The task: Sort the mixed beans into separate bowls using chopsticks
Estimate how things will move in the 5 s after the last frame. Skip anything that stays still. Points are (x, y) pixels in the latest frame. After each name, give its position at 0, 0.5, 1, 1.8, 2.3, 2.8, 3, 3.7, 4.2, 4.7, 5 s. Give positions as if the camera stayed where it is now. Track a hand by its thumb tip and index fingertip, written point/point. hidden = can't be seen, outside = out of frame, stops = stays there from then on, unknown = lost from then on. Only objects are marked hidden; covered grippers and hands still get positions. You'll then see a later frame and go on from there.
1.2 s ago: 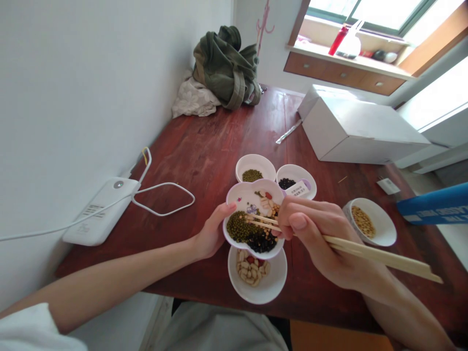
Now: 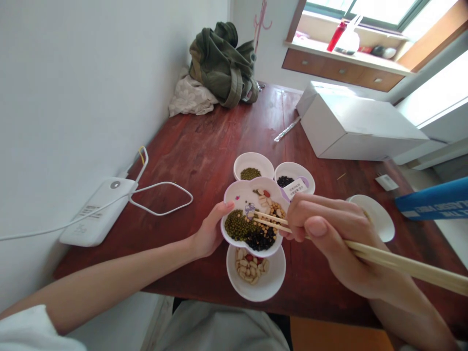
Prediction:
pair of wooden chopsticks: (358, 251) (346, 240) (358, 251) (343, 254) (358, 252) (342, 255) (342, 249) (357, 263) (280, 222) (287, 225) (295, 275)
right hand: (307, 221)/(310, 249) (289, 211)/(297, 242) (297, 222)/(307, 250) (281, 226)/(293, 251) (301, 224)/(308, 251) (279, 226)/(293, 252) (284, 224)/(294, 250) (327, 257)/(318, 263) (259, 214)/(259, 221) (264, 215)/(269, 225) (267, 257)/(276, 269)

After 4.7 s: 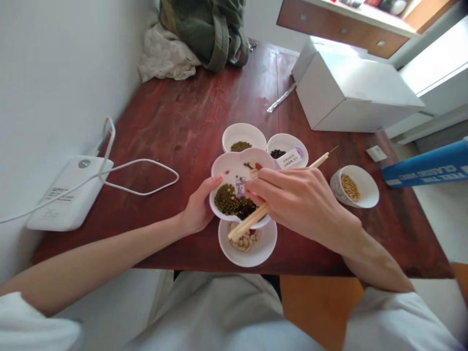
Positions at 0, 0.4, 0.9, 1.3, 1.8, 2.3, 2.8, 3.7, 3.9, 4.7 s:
pair of wooden chopsticks: (278, 197) (285, 243) (399, 214) (363, 216) (331, 221) (326, 219) (337, 216) (361, 241) (341, 244) (284, 184)
left hand: (226, 172)/(244, 179) (226, 172)/(240, 174) (229, 173)/(241, 177) (227, 174)/(245, 174) (227, 174)/(243, 181) (229, 174)/(243, 180) (228, 173)/(244, 177) (228, 173)/(243, 178) (228, 172)/(242, 182) (230, 172)/(245, 169)
right hand: (254, 188)/(259, 199) (257, 229)/(266, 240) outside/(372, 219) (387, 215)/(323, 215) (305, 209)/(296, 216) (301, 209)/(292, 214) (324, 205)/(305, 215) (387, 266)/(319, 237) (294, 218)/(281, 215) (269, 178)/(262, 184)

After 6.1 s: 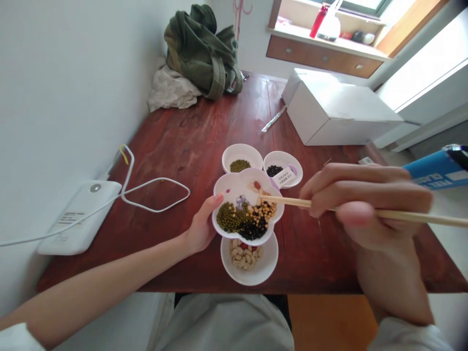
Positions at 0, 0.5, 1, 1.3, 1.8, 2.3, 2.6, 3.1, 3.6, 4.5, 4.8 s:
pair of wooden chopsticks: (362, 212) (345, 210) (340, 202) (344, 203) (346, 214) (343, 205) (336, 206) (341, 190) (356, 196) (332, 215) (338, 198)
right hand: (349, 228)/(320, 222) (283, 192)/(294, 209) (285, 183)/(292, 206) (289, 184)/(297, 207) (299, 210)/(308, 230) (282, 203)/(296, 220) (278, 199)/(289, 219) (290, 189)/(304, 216) (312, 188)/(316, 214) (269, 185)/(298, 208) (281, 180)/(294, 201)

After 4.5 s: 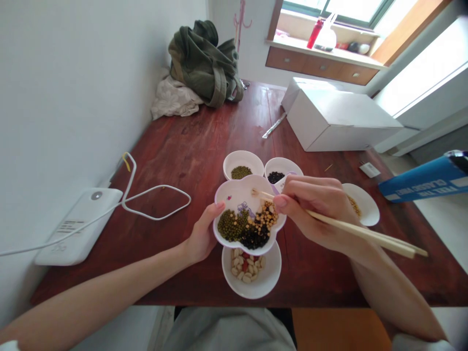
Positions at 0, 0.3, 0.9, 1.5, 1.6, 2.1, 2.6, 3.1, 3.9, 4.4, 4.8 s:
pair of wooden chopsticks: (338, 223) (344, 206) (370, 213) (352, 218) (354, 209) (359, 270) (366, 207) (351, 187) (356, 199) (338, 193) (341, 197)
pale peanut: hidden hidden hidden (262, 200) (261, 200) (255, 252) hidden hidden hidden hidden hidden
left hand: (229, 199)/(245, 205) (230, 199)/(241, 206) (229, 198)/(240, 195) (231, 198)/(242, 207) (230, 198)/(242, 207) (229, 198)/(244, 195) (231, 199)/(243, 199) (230, 198)/(245, 196) (229, 198)/(246, 206) (230, 198)/(248, 196) (230, 198)/(248, 196)
right hand: (272, 192)/(302, 216) (284, 187)/(297, 208) (315, 187)/(310, 215) (284, 192)/(300, 216) (283, 190)/(299, 213) (321, 267)/(330, 280) (310, 186)/(314, 219) (300, 172)/(303, 206) (314, 180)/(302, 212) (307, 175)/(292, 208) (295, 179)/(291, 211)

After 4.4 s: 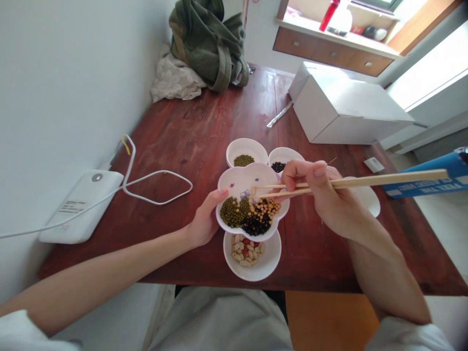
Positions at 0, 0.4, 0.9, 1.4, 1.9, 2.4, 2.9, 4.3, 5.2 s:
pair of wooden chopsticks: (349, 182) (351, 186) (350, 199) (343, 234) (341, 224) (341, 211) (345, 219) (346, 247) (347, 237)
right hand: (319, 161)/(297, 197) (305, 166)/(295, 201) (292, 177)/(297, 209) (341, 212)/(317, 241) (282, 212)/(291, 226) (282, 196)/(295, 220) (308, 205)/(315, 229) (354, 268)/(331, 263) (278, 224)/(291, 236)

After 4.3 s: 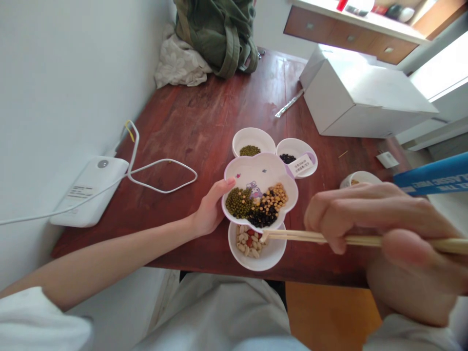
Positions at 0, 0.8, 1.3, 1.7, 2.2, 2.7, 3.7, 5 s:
pair of wooden chopsticks: (366, 241) (365, 231) (369, 222) (373, 214) (367, 215) (365, 220) (365, 211) (355, 214)
right hand: (381, 263)/(344, 257) (289, 214)/(300, 228) unknown

